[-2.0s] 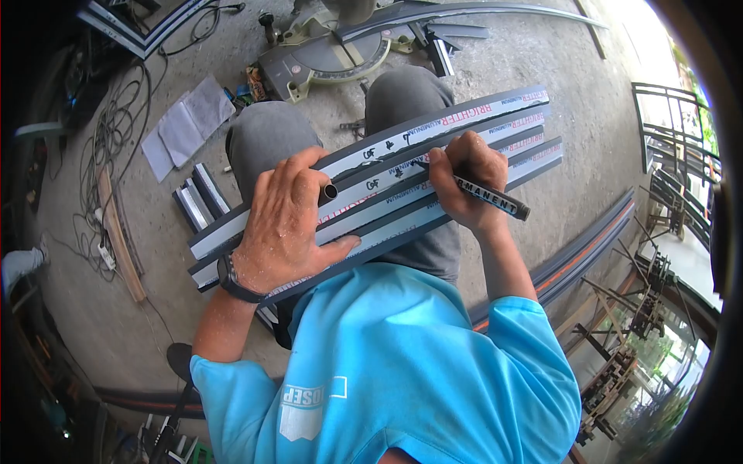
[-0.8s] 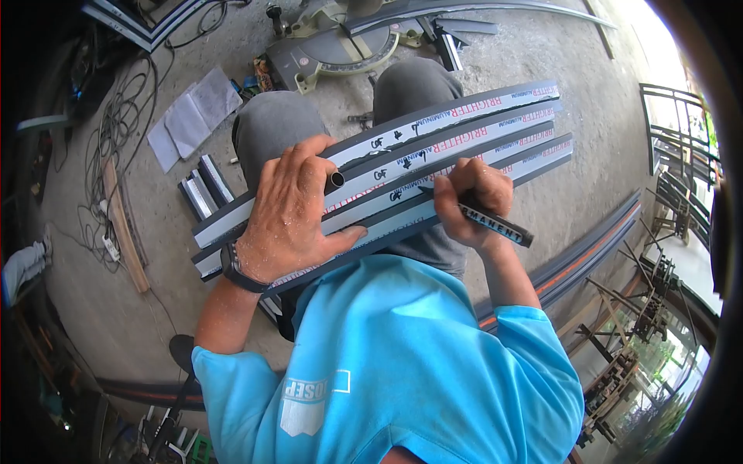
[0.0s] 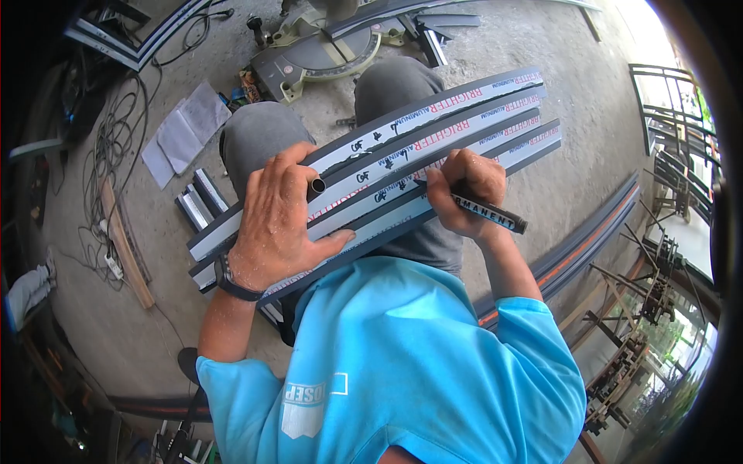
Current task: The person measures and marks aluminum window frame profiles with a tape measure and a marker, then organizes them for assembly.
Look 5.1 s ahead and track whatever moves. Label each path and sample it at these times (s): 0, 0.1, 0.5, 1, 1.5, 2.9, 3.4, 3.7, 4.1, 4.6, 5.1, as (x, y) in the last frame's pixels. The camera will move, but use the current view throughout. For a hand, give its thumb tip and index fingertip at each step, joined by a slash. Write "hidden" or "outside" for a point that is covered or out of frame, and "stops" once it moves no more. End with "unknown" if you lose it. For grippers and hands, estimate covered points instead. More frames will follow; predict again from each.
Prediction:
black permanent marker: (476, 208) (478, 205) (481, 206) (451, 244) (457, 241) (481, 228) (516, 205) (507, 180) (508, 184) (503, 192) (506, 143)
black marker cap: (317, 187) (316, 187) (317, 186) (318, 185) (318, 185) (312, 188) (313, 190) (325, 187) (431, 153) (461, 175) (450, 121)
bundle of gray aluminum profiles with white film: (374, 183) (375, 184) (375, 185) (367, 186) (368, 186) (377, 188) (378, 186) (386, 186) (429, 185) (414, 203) (390, 221)
left hand: (333, 229)/(320, 172) (332, 229)/(319, 173) (333, 228)/(320, 172) (338, 231)/(324, 171) (336, 231)/(323, 172) (333, 232)/(319, 178) (335, 235)/(320, 181) (349, 224)/(338, 173) (424, 184)/(436, 137) (470, 205)/(485, 168) (481, 170)/(470, 121)
right hand: (431, 172)/(456, 190) (433, 172)/(461, 188) (436, 171)/(460, 188) (402, 216)/(430, 226) (409, 210)/(434, 225) (444, 198)/(466, 214) (485, 180)/(490, 188) (518, 170)/(485, 146) (523, 169)/(477, 156) (525, 178)/(491, 131) (519, 117)/(477, 90)

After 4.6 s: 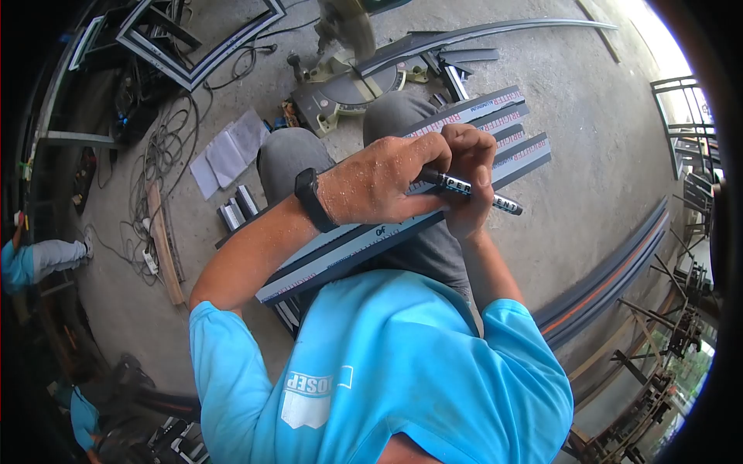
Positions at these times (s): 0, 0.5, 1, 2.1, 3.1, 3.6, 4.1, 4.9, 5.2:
black permanent marker: (467, 189) (451, 142) (521, 165) (458, 169) (440, 135) (448, 133) (451, 161) (470, 187) (486, 192)
black marker cap: (427, 176) (401, 129) (307, 184) (341, 211) stops
bundle of gray aluminum profiles with white film: (389, 200) (366, 210) (369, 202) (373, 188) (363, 192) stops
left hand: (440, 203)/(445, 168) (431, 165)/(416, 127) (350, 227)/(308, 179) (360, 258)/(334, 205) (353, 244)/(338, 197) (351, 245)/(337, 198) unknown
right hand: (482, 173)/(457, 140) (455, 118)/(431, 105) (541, 148)/(515, 130) (427, 150)/(426, 139) (398, 118)/(422, 130) (405, 119)/(428, 131) (409, 144)/(432, 152) (430, 164)/(453, 178) (441, 169)/(463, 181)

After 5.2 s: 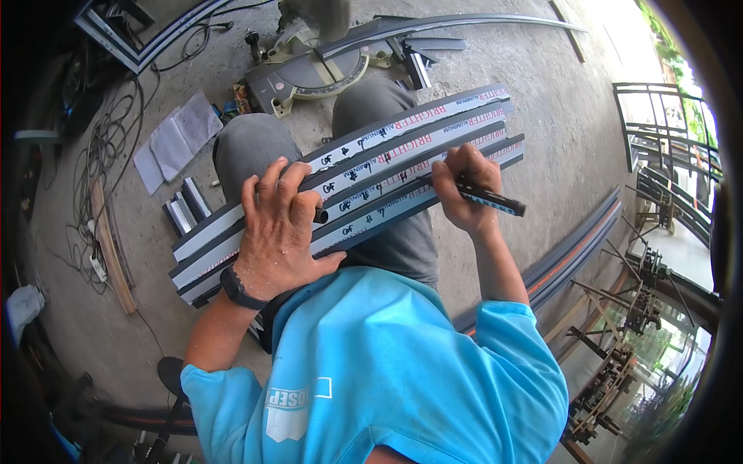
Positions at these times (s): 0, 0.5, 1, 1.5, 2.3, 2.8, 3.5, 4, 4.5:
black permanent marker: (478, 196) (470, 213) (494, 196) (450, 228) (348, 275) (356, 264) (194, 287) (191, 284) (230, 245)
black marker cap: (320, 216) (319, 215) (328, 216) (408, 224) (335, 304) hidden hidden hidden hidden
bundle of gray aluminum profiles with white film: (346, 190) (347, 190) (347, 199) (311, 225) (294, 215) (290, 240) (186, 294) (181, 282) (178, 277)
bundle of gray aluminum profiles with white film: (189, 213) (189, 213) (189, 213) (189, 213) (189, 213) (189, 213) (189, 213) (189, 213) (193, 261)
left hand: (322, 244)/(318, 198) (322, 243)/(317, 200) (344, 250)/(327, 199) (416, 268)/(414, 203) (290, 249)/(272, 164) (291, 283)/(245, 198) (182, 299)/(180, 295) (193, 292)/(178, 298) (217, 260)/(192, 267)
right hand: (432, 169)/(454, 183) (431, 188)/(455, 204) (477, 176)/(464, 173) (468, 213)/(429, 165) (328, 266)/(314, 240) (312, 258)/(308, 223) (192, 296)/(190, 280) (189, 290)/(192, 285) (226, 253)/(236, 235)

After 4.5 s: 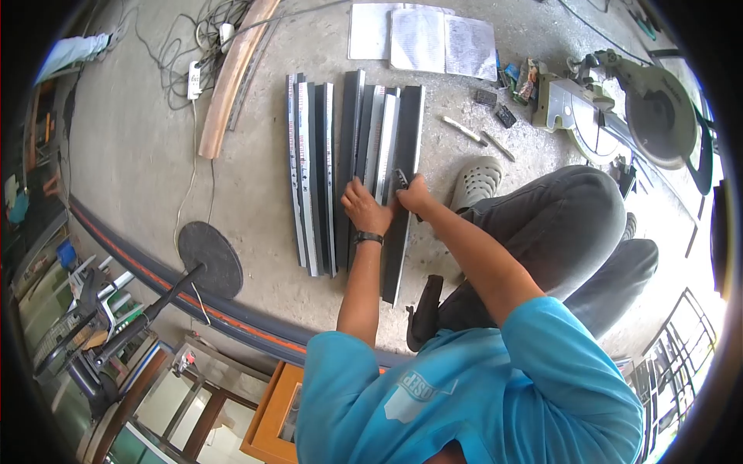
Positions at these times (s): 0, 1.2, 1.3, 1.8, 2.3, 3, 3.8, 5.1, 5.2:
black permanent marker: (405, 186) (418, 187) (418, 184) (620, 310) (612, 344) (651, 375) hidden (647, 299) (651, 300)
black marker cap: hidden (423, 212) (427, 211) (607, 322) (595, 350) hidden hidden hidden hidden
bundle of gray aluminum profiles with white film: (387, 186) (395, 194) (391, 191) (644, 298) (620, 316) (653, 405) (581, 280) (631, 321) (633, 323)
left hand: (394, 196)/(356, 178) (393, 183)/(382, 176) (388, 175)/(380, 168) (651, 255)/(631, 211) (656, 309)/(647, 278) unknown
right hand: (398, 190)/(417, 181) (400, 175)/(407, 177) (398, 170)/(407, 174) (656, 279)/(625, 255) (630, 334)/(617, 321) (656, 363)/(657, 350) (646, 284)/(659, 255) (645, 297)/(650, 291) (647, 298)/(654, 293)

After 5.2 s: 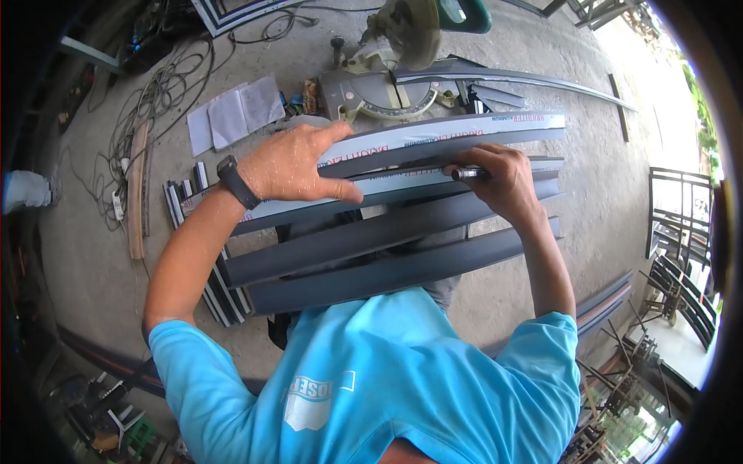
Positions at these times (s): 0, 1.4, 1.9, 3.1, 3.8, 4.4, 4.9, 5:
black permanent marker: (469, 174) (451, 287) (460, 266) (463, 163) (449, 157) (427, 146) (441, 145) (452, 141)
black marker cap: hidden (443, 291) (452, 270) (417, 157) (374, 189) stops
bundle of gray aluminum profiles with white film: (389, 209) (405, 208) (400, 201) (380, 187) (379, 189) (366, 191) (373, 191) (374, 191)
left hand: (356, 187)/(346, 143) (343, 218)/(383, 160) (344, 218)/(389, 164) (410, 177)/(408, 140) (372, 238)/(363, 173) stops
right hand: (463, 176)/(460, 162) (453, 277)/(448, 262) (457, 252)/(446, 227) (449, 135)/(433, 150) (417, 129)/(421, 135) (387, 129)/(403, 142) (401, 124)/(415, 138) (408, 124)/(420, 137)

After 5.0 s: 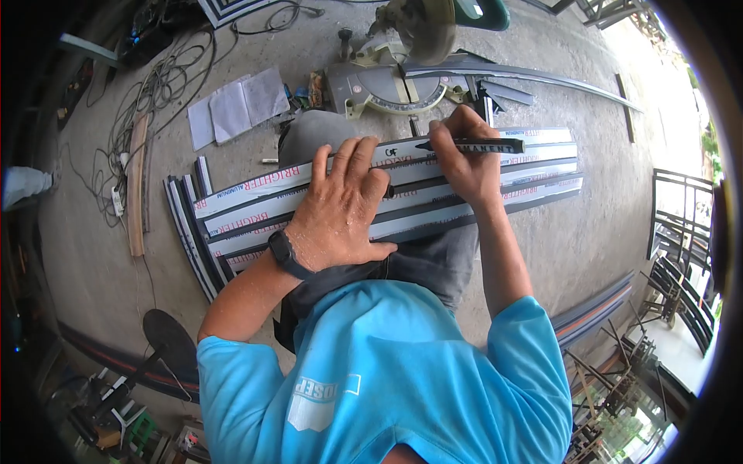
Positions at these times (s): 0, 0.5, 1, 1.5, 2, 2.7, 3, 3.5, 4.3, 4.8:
black permanent marker: (472, 146) (466, 147) (477, 146) (501, 143) (500, 145) (471, 183) (475, 183) (489, 183) (496, 180) (511, 179)
bundle of gray aluminum profiles with white film: (389, 195) (397, 194) (401, 192) (406, 191) (409, 190) (403, 191) (403, 191) (408, 190) stops
right hand: (428, 126)/(440, 140) (429, 128)/(442, 141) (442, 128)/(453, 140) (462, 124)/(472, 141) (466, 123)/(476, 140) (432, 160)/(449, 172) (435, 157)/(452, 173) (454, 157)/(470, 172) (462, 155)/(477, 170) (482, 151)/(490, 165)

